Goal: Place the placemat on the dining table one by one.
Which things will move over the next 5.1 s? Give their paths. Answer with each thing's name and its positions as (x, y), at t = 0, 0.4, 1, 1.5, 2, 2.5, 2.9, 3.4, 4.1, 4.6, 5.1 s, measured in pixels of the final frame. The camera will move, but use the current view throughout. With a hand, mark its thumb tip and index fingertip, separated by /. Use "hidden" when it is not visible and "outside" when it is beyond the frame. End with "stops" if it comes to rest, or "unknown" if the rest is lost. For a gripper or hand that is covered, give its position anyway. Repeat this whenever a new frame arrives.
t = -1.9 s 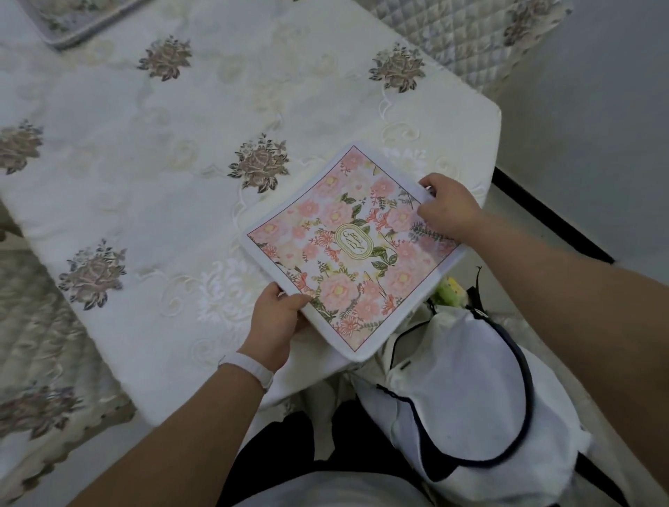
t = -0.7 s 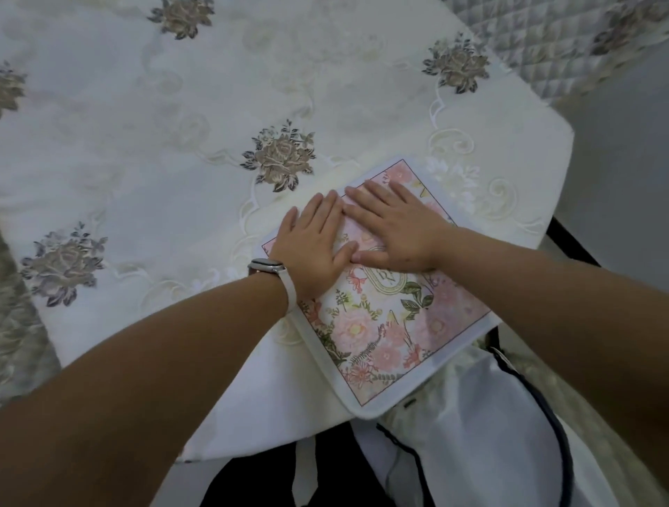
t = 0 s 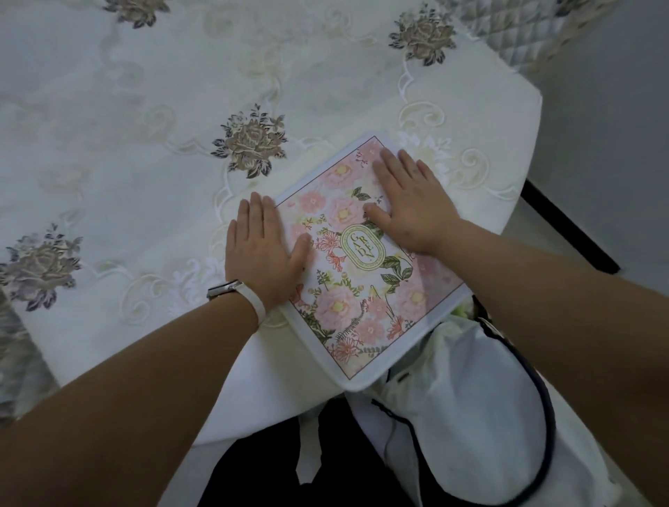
left hand: (302, 233)/(263, 198) (320, 295)/(277, 246) (390, 346)/(336, 273) (377, 382)/(341, 288) (274, 352)/(264, 307) outside outside outside outside outside outside
right hand: (368, 202)/(380, 160) (411, 250)/(436, 207) (348, 293)/(343, 248) (411, 261)/(425, 215) (418, 256)/(415, 228) (142, 292)/(146, 230) outside outside outside outside outside

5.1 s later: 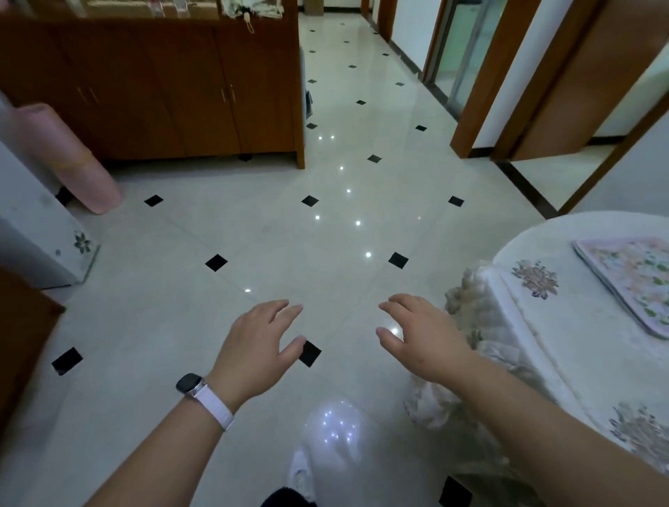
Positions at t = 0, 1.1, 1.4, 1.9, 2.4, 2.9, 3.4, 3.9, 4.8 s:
left hand: (301, 337)/(296, 311) (431, 144)/(430, 146) (452, 139)/(453, 145) (502, 114)/(506, 123) (572, 144)/(581, 149) (650, 178)/(664, 187) outside outside outside
right hand: (379, 326)/(381, 301) (466, 163)/(471, 162) (491, 164)/(501, 167) (530, 145)/(546, 149) (585, 181)/(600, 191) (647, 221)/(662, 236) (630, 241)/(630, 259) (626, 257)/(615, 275) (623, 257)/(632, 264)

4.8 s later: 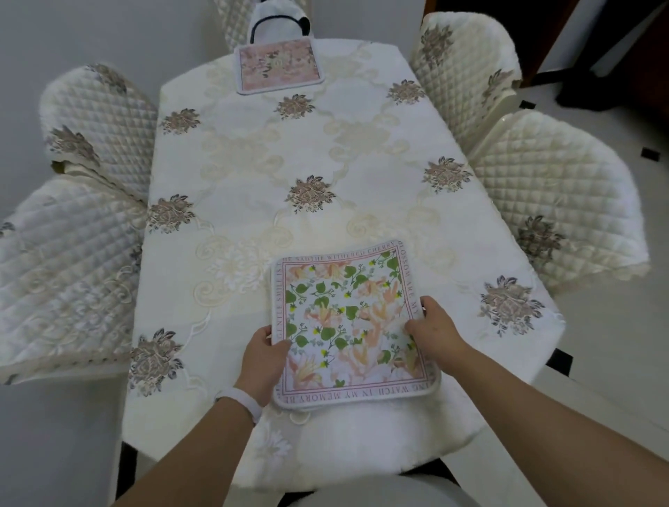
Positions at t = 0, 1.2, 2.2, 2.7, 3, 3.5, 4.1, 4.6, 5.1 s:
green leaf and lily placemat: (350, 321) (392, 363) outside outside outside outside outside (647, 0) outside
left hand: (286, 341)/(283, 329) (312, 367)/(315, 355) outside outside outside outside outside (605, 13)/(604, 11) (541, 10)/(539, 9)
right hand: (410, 324)/(406, 310) (471, 397)/(466, 371) outside outside outside outside outside outside outside

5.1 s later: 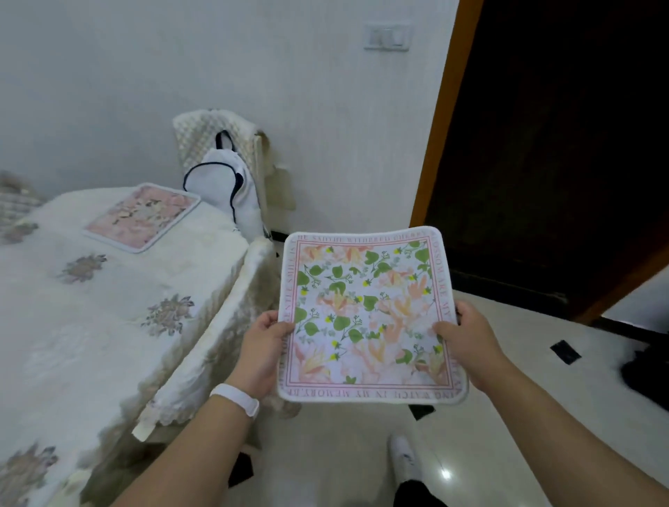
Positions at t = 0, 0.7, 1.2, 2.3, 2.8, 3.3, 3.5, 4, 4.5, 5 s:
green leaf and lily placemat: (368, 315) (236, 274) (153, 273) (157, 311) stops
left hand: (291, 327)/(290, 324) (167, 324)/(166, 322) (91, 323)/(88, 323) (111, 350)/(92, 353) (128, 300)/(101, 297) (106, 315)/(69, 325) (116, 325)/(74, 341) (192, 318)/(154, 315) (184, 335)/(133, 336) (157, 354)/(115, 363)
right hand: (436, 326)/(435, 310) (291, 243)/(284, 234) (199, 234)/(191, 230) (189, 272)/(185, 264) (121, 303)/(106, 294) (131, 289)/(124, 275) (151, 285)/(148, 266) (166, 319)/(154, 306) (199, 314)/(178, 296) (210, 278)/(195, 275)

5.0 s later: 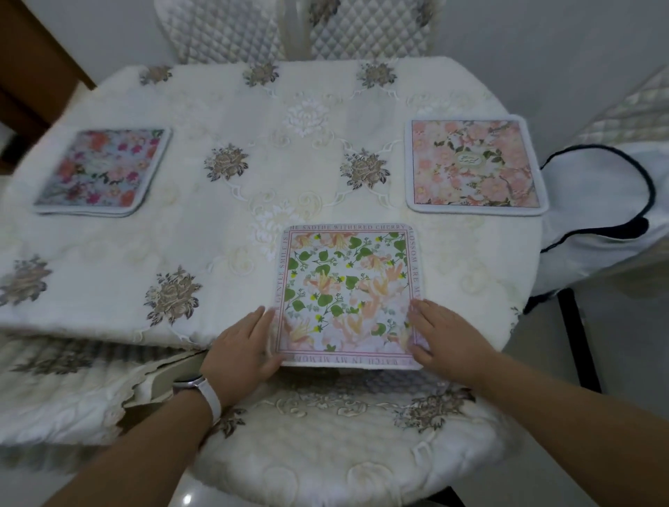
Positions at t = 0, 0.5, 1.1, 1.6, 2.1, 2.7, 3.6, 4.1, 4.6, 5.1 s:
left hand: (285, 354)/(268, 308) (253, 361)/(230, 326) (98, 468)/(88, 423) outside outside outside outside outside outside outside/(21, 122)
right hand: (409, 343)/(408, 309) (350, 315)/(347, 289) (179, 393)/(181, 361) outside outside outside outside outside outside (6, 164)/(37, 167)

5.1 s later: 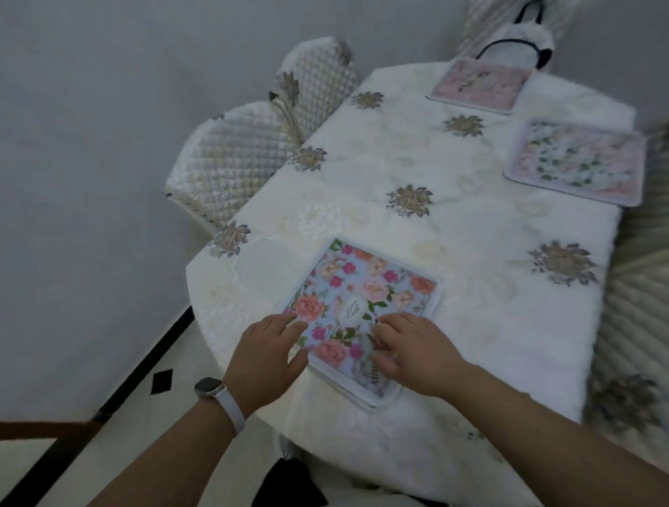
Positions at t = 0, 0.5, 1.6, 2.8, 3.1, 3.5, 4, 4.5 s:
blue rose-patterned placemat: (355, 313) (355, 313) (348, 312) (194, 268) (128, 258) (64, 246) (71, 209) (133, 145)
left hand: (305, 350)/(303, 330) (302, 304)/(307, 293) (300, 288)/(309, 284) (128, 277)/(138, 270) (67, 276)/(75, 267) (0, 263)/(9, 254) (15, 217)/(25, 211) (87, 145)/(97, 142)
right hand: (378, 353)/(376, 335) (375, 352)/(390, 337) (384, 341)/(395, 339) (238, 266)/(243, 260) (160, 253)/(169, 244) (97, 237)/(100, 231) (97, 199)/(102, 193) (154, 137)/(159, 131)

